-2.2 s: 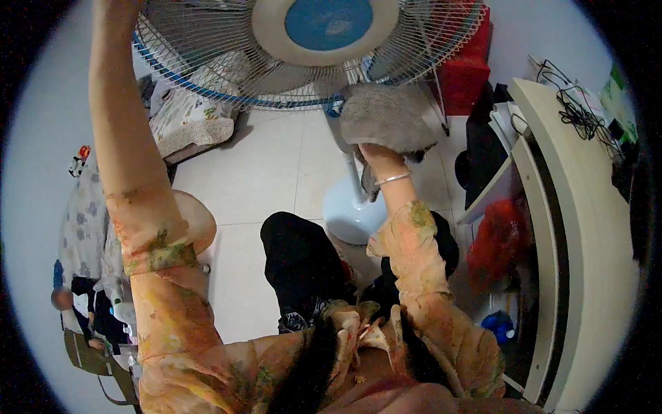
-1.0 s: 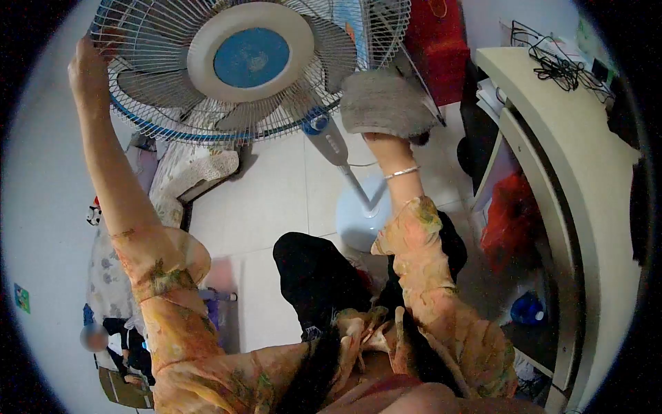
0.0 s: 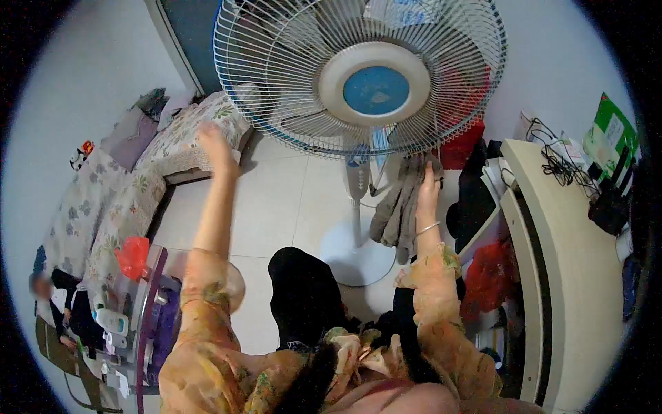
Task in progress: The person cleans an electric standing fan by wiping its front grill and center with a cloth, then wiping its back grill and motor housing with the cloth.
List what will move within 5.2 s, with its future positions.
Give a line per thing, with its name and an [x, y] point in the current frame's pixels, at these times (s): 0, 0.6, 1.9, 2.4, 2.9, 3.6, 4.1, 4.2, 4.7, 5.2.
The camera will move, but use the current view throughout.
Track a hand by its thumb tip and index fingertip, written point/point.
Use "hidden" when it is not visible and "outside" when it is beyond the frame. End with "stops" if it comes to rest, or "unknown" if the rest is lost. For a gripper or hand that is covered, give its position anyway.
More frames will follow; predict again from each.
white and blue standing fan: [364, 119] [359, 130] [333, 140] [332, 110] [333, 92] [320, 96] [316, 90] [316, 90] [316, 91] [312, 95]
grey cleaning cloth: [399, 205] [417, 204] [402, 215] [401, 209] [393, 209] [426, 162] [435, 108] [435, 106] [390, 77] [387, 66]
left hand: [211, 125]/[213, 125] [348, 175]/[353, 165] [342, 159]/[334, 156] [353, 148]/[319, 152] [344, 159]/[335, 147] [331, 161]/[322, 154] [275, 109]/[279, 105] [273, 77]/[259, 70] [305, 39]/[289, 18] [296, 41]/[279, 19]
right hand: [429, 163]/[423, 163] [450, 167]/[439, 161] [405, 177]/[405, 176] [403, 176]/[405, 173] [395, 178]/[400, 174] [406, 161]/[422, 148] [410, 103]/[420, 97] [407, 106]/[419, 99] [357, 98]/[359, 82] [372, 81]/[374, 65]

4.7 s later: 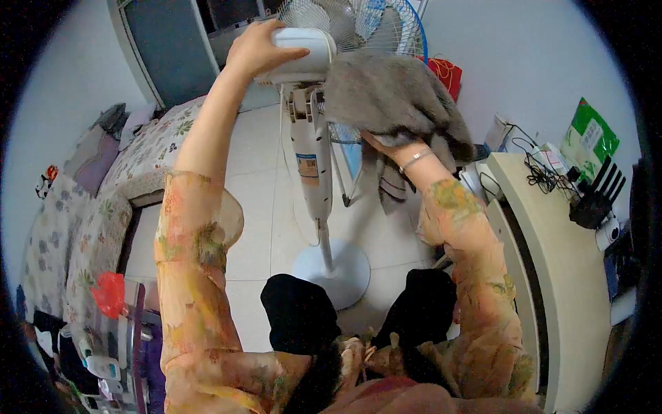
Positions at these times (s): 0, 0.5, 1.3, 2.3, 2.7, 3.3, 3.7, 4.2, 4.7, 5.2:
grey cleaning cloth: [395, 100] [391, 87] [402, 48] [426, 76] [365, 84] [445, 54] [360, 74] [451, 66] [380, 48] [422, 49]
left hand: [301, 53]/[281, 27] [293, 55]/[272, 27] [292, 55]/[268, 30] [298, 56]/[273, 28] stops
right hand: [359, 123]/[360, 105] [374, 104]/[375, 85] [376, 77]/[377, 53] [409, 102]/[415, 77] [354, 95]/[358, 75] [446, 64]/[446, 54] [341, 84]/[343, 66] [441, 42]/[443, 39] [353, 69]/[358, 53] [407, 16]/[409, 13]

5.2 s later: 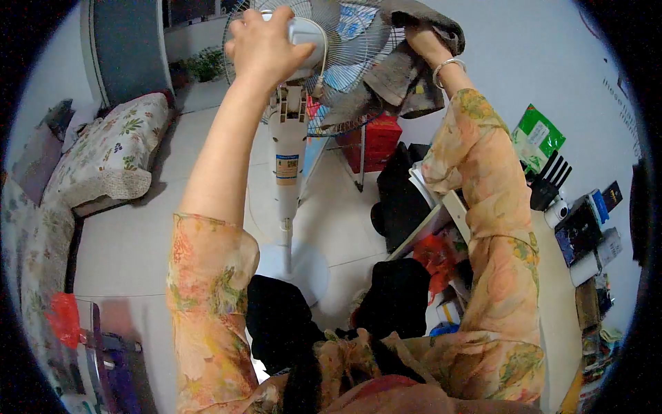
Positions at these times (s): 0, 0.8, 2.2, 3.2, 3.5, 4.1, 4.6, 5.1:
grey cleaning cloth: [405, 57] [361, 52] [391, 38] [392, 103] [400, 92] [363, 76] [401, 103] [437, 94]
right hand: [400, 27]/[401, 25] [345, 60]/[346, 50] [377, 48]/[376, 46] [384, 106]/[378, 90] [388, 112]/[386, 103] [338, 101]/[335, 97] [396, 117]/[387, 104] [422, 113]/[423, 100]

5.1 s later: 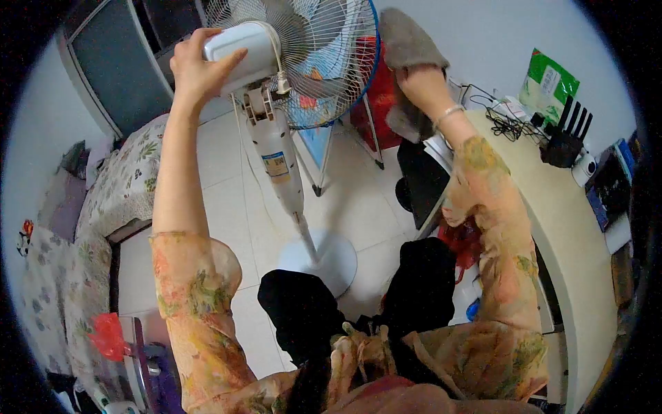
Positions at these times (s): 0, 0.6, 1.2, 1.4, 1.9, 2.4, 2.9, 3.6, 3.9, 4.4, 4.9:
grey cleaning cloth: [412, 54] [368, 111] [339, 89] [326, 89] [389, 97] [387, 111] [394, 86] [383, 78] [376, 98] [392, 74] [382, 77]
right hand: [400, 79]/[399, 65] [360, 136]/[359, 129] [327, 111]/[322, 105] [315, 114]/[310, 107] [387, 116]/[383, 105] [388, 90]/[383, 79] [386, 105]/[382, 96] [373, 96]/[369, 87] [369, 117]/[366, 107] [388, 91]/[386, 83] [376, 94]/[372, 83]

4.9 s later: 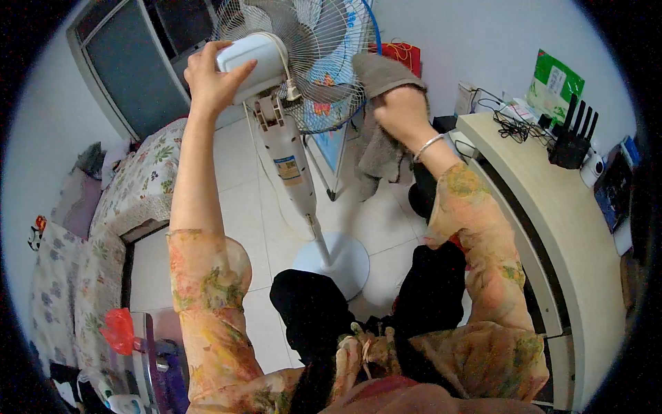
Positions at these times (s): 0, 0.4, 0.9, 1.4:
grey cleaning cloth: [385, 83] [398, 61] [383, 88] [385, 67]
right hand: [379, 99]/[376, 89] [389, 77]/[390, 74] [376, 107]/[374, 97] [376, 96]/[378, 92]

